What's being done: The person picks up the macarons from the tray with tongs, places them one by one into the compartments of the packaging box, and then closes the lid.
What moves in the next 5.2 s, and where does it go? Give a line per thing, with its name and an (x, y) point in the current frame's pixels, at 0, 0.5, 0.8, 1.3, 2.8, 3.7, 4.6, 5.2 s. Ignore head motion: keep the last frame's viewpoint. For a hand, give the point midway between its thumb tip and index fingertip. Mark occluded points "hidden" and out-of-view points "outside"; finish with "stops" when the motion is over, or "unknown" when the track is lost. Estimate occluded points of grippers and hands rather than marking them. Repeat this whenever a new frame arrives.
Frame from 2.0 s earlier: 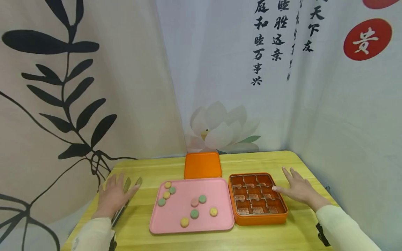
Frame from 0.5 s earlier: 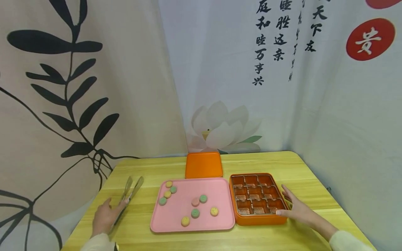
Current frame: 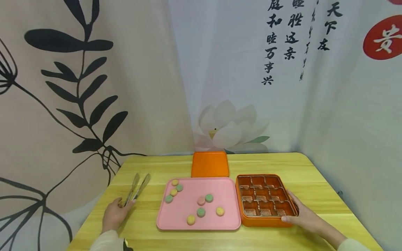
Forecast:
metal tongs: (133, 196) (133, 195) (133, 194) (131, 191) (157, 193) (177, 204) (179, 204) (179, 198)
left hand: (124, 199) (127, 201) (128, 202) (124, 202) (145, 201) (163, 211) (166, 211) (166, 206)

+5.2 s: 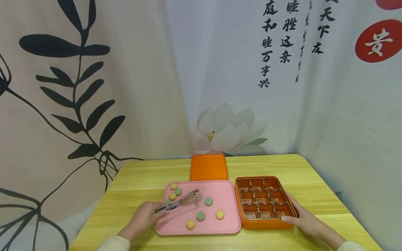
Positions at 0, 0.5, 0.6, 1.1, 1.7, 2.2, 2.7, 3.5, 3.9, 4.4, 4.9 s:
metal tongs: (178, 202) (191, 196) (195, 195) (216, 196) (229, 205) (231, 205) (229, 204) (212, 199) (198, 200) (190, 202) (190, 204)
pink macaron: (198, 197) (209, 191) (213, 191) (235, 191) (248, 202) (249, 205) (250, 216) stops
left hand: (166, 211) (177, 205) (180, 204) (200, 205) (211, 212) (213, 212) (212, 211) (196, 208) (185, 206) (176, 206) (177, 209)

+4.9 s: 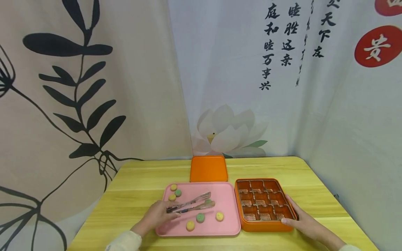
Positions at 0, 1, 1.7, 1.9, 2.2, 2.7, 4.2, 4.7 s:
metal tongs: (190, 205) (191, 206) (194, 202) (199, 199) (205, 197) (219, 194) (250, 209) (242, 204)
green macaron: (208, 203) (208, 203) (212, 197) (216, 195) (223, 192) (238, 190) (266, 217) (266, 217)
left hand: (178, 210) (178, 211) (181, 206) (185, 204) (191, 202) (205, 201) (234, 212) (226, 210)

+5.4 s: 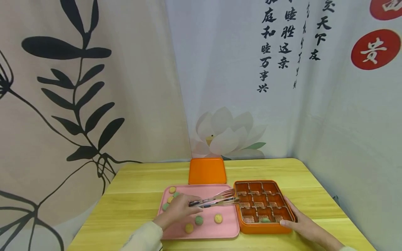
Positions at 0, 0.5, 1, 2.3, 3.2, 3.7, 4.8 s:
metal tongs: (214, 201) (194, 202) (180, 209) (178, 217) (177, 212) (188, 205) (239, 200)
green macaron: (199, 220) (199, 220) (199, 220) (199, 218) (196, 208) (207, 201) (257, 196)
left hand: (200, 207) (180, 207) (166, 213) (165, 222) (165, 217) (175, 211) (223, 206)

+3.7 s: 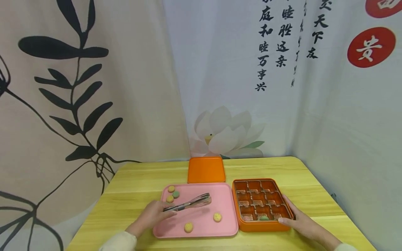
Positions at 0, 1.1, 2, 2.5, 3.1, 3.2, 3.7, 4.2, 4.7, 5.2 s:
metal tongs: (187, 204) (238, 198) (257, 199) (261, 198) (232, 191) (226, 190) (205, 188) (187, 194) (171, 207) (162, 224)
green macaron: (206, 199) (255, 195) (271, 205) (277, 216) stops
left hand: (174, 210) (222, 204) (241, 202) (245, 201) (216, 198) (211, 196) (192, 191) (174, 197) (158, 212) (148, 229)

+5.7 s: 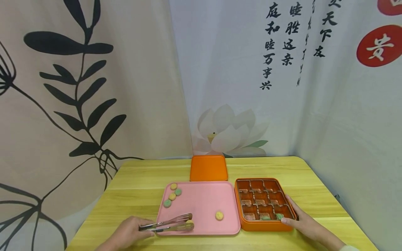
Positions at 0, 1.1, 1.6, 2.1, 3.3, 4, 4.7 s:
metal tongs: (166, 225) (171, 215) (184, 205) (200, 195) (227, 190) (215, 189) (201, 195)
yellow macaron: (190, 224) (192, 209) (204, 201) (219, 191) (247, 202) stops
left hand: (153, 230) (158, 220) (170, 212) (185, 201) (212, 196) (202, 195) (187, 200)

